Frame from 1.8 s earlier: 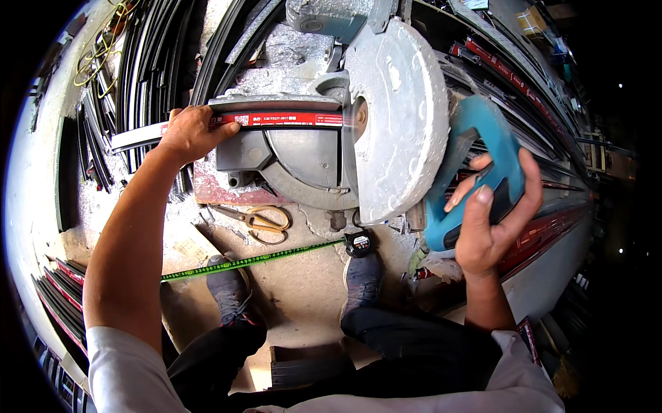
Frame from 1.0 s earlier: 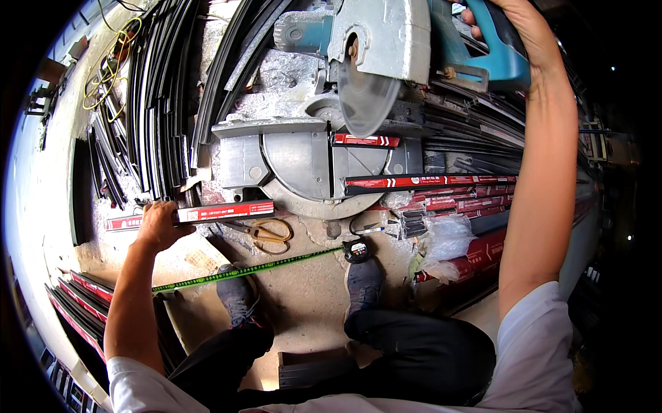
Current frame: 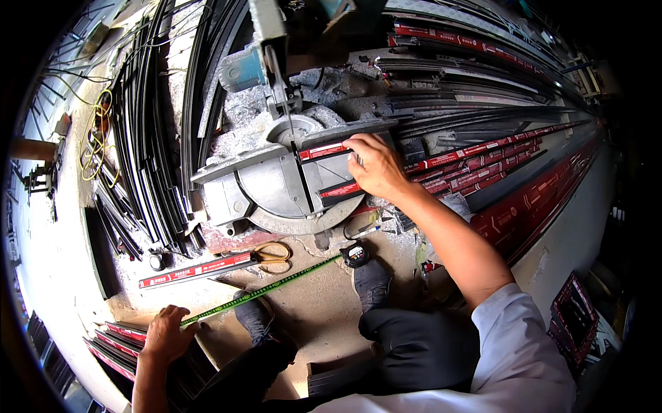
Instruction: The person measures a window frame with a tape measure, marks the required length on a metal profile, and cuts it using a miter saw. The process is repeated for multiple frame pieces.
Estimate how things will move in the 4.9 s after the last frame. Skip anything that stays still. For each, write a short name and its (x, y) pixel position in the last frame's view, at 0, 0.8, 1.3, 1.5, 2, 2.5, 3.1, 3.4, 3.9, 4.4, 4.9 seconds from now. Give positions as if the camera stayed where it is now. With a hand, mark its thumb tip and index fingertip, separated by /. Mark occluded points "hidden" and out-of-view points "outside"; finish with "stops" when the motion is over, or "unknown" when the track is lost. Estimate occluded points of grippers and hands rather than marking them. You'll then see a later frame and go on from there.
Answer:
short red-and-black profile offcut: (329, 151) (334, 161) (424, 235) (456, 72) hidden hidden hidden hidden hidden hidden hidden
red-and-black window frame: (109, 358) (109, 358) (109, 358) (109, 358) (109, 358) (109, 358) (109, 358) (166, 403) (166, 394) (155, 392) (151, 402)
red-and-black window frame: hidden hidden hidden hidden hidden hidden hidden hidden outside outside (168, 399)
left hand: (196, 328)/(187, 317) (216, 377)/(203, 358) (221, 370)/(206, 350) (233, 370)/(215, 347) (232, 367)/(215, 345) (202, 371)/(193, 349) (174, 371)/(176, 361) (189, 409)/outside outside (186, 412)/outside (196, 399)/(184, 401)
right hand: (351, 151)/(347, 139) (349, 173)/(352, 160) (417, 232)/(420, 230) (450, 100)/(448, 97) (389, 234)/(386, 231) (422, 259)/(411, 263) (487, 283)/(455, 273) (449, 316)/(446, 290) (428, 320)/(433, 294) (417, 321)/(425, 292) (365, 279)/(368, 254)

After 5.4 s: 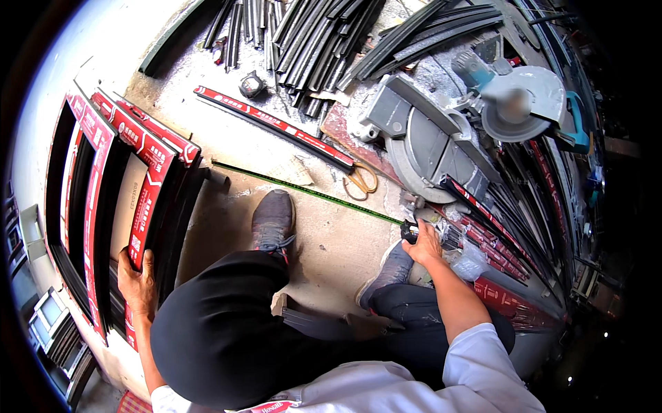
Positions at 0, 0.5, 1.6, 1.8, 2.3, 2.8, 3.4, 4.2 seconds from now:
tape measure with green blade: (410, 231) (408, 231) (426, 241) (414, 211) (231, 114) (169, 121) (174, 118) (182, 117)
red-and-black window frame: (81, 206) (85, 205) (93, 193) stops
left hand: (147, 250)/(131, 249) (116, 240)/(86, 236) (109, 223)/(85, 217) (149, 239)/(127, 229) (142, 245)/(122, 235) (133, 251)/(129, 252) (127, 253)/(128, 256) (126, 256)/(127, 259)
right hand: (403, 243)/(420, 218) (400, 241)/(411, 220) (418, 242)/(424, 231) (410, 211)/(416, 194) (271, 110)/(262, 89) (184, 119)/(176, 101) (174, 129)/(169, 108) (171, 130)/(166, 112)

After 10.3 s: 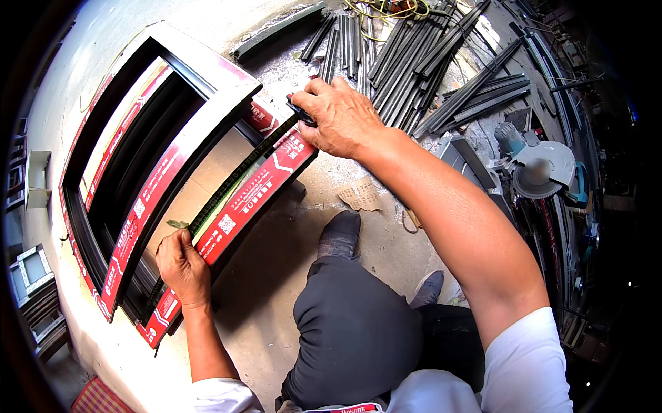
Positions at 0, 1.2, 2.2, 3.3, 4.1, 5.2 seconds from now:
tape measure with green blade: (303, 112) (300, 113) (463, 215) (452, 276) (461, 278) (461, 278)
long red-and-black metal profile: hidden hidden (524, 276) (524, 276) (524, 276) (513, 261)
left hand: (186, 234)/(187, 237) (185, 235)/(187, 240) (283, 211)/(281, 212) (399, 209)/(397, 198) (394, 213)/(390, 204) (470, 230)/(460, 224)
right hand: (301, 127)/(299, 105) (298, 127)/(296, 106) (443, 215)/(446, 201) (436, 278)/(438, 272) (460, 262)/(460, 263) (503, 263)/(498, 265)

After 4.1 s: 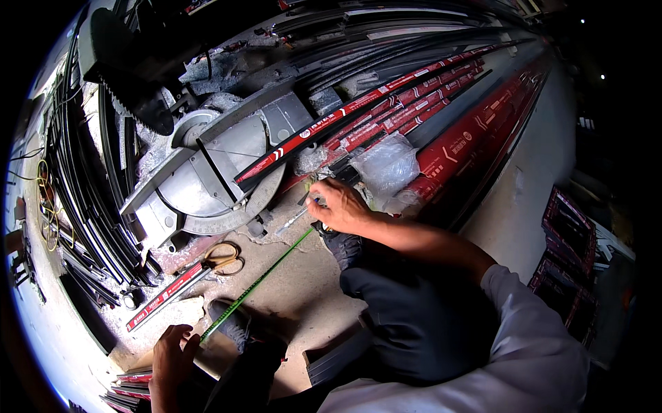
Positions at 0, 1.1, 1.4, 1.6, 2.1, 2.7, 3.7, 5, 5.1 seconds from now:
long red-and-black metal profile: (372, 96) (343, 113) (342, 113) (343, 112) (339, 114) (309, 122) (327, 117) (291, 118) (281, 122)
left hand: (196, 339)/(190, 331) (243, 210)/(243, 203) (253, 187)/(255, 184) (254, 180)/(252, 178) (258, 181)/(245, 175) (253, 180)/(244, 175) (252, 180)/(246, 176) (138, 260)/(140, 256) (133, 266)/(134, 261)
right hand: (309, 201)/(316, 192) (359, 99)/(361, 107) (359, 100)/(359, 106) (360, 98)/(358, 105) (362, 98)/(359, 104) (348, 110)/(353, 85) (335, 120)/(328, 109) (369, 76)/(365, 90) (361, 78)/(359, 89)

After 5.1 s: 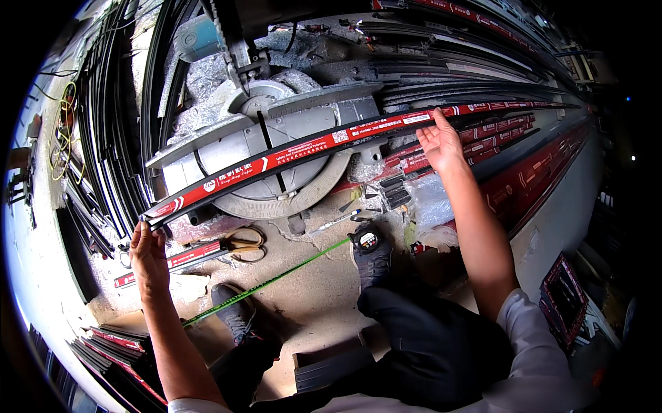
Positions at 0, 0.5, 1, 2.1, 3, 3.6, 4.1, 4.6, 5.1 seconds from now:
tape measure with green blade: (366, 240) (366, 240) (366, 240) (364, 242) (344, 151) (345, 145) stops
long red-and-black metal profile: (372, 128) (356, 131) (350, 133) (330, 144) (297, 152) (300, 150) (302, 149) (311, 148) (319, 145)
left hand: (143, 224)/(146, 220) (141, 225)/(156, 216) (149, 212)/(155, 210) (132, 230)/(141, 231) (198, 200)/(175, 186) (197, 209)/(184, 193) (194, 208)/(184, 193) (194, 209)/(185, 195) (188, 211)/(179, 197)
right hand: (436, 105)/(427, 114) (421, 106)/(416, 113) (398, 119)/(395, 126) (363, 249)/(349, 225) (352, 156)/(341, 136) (351, 150)/(340, 134) (349, 145)/(337, 131) (349, 145)/(338, 130) (341, 150)/(335, 133)

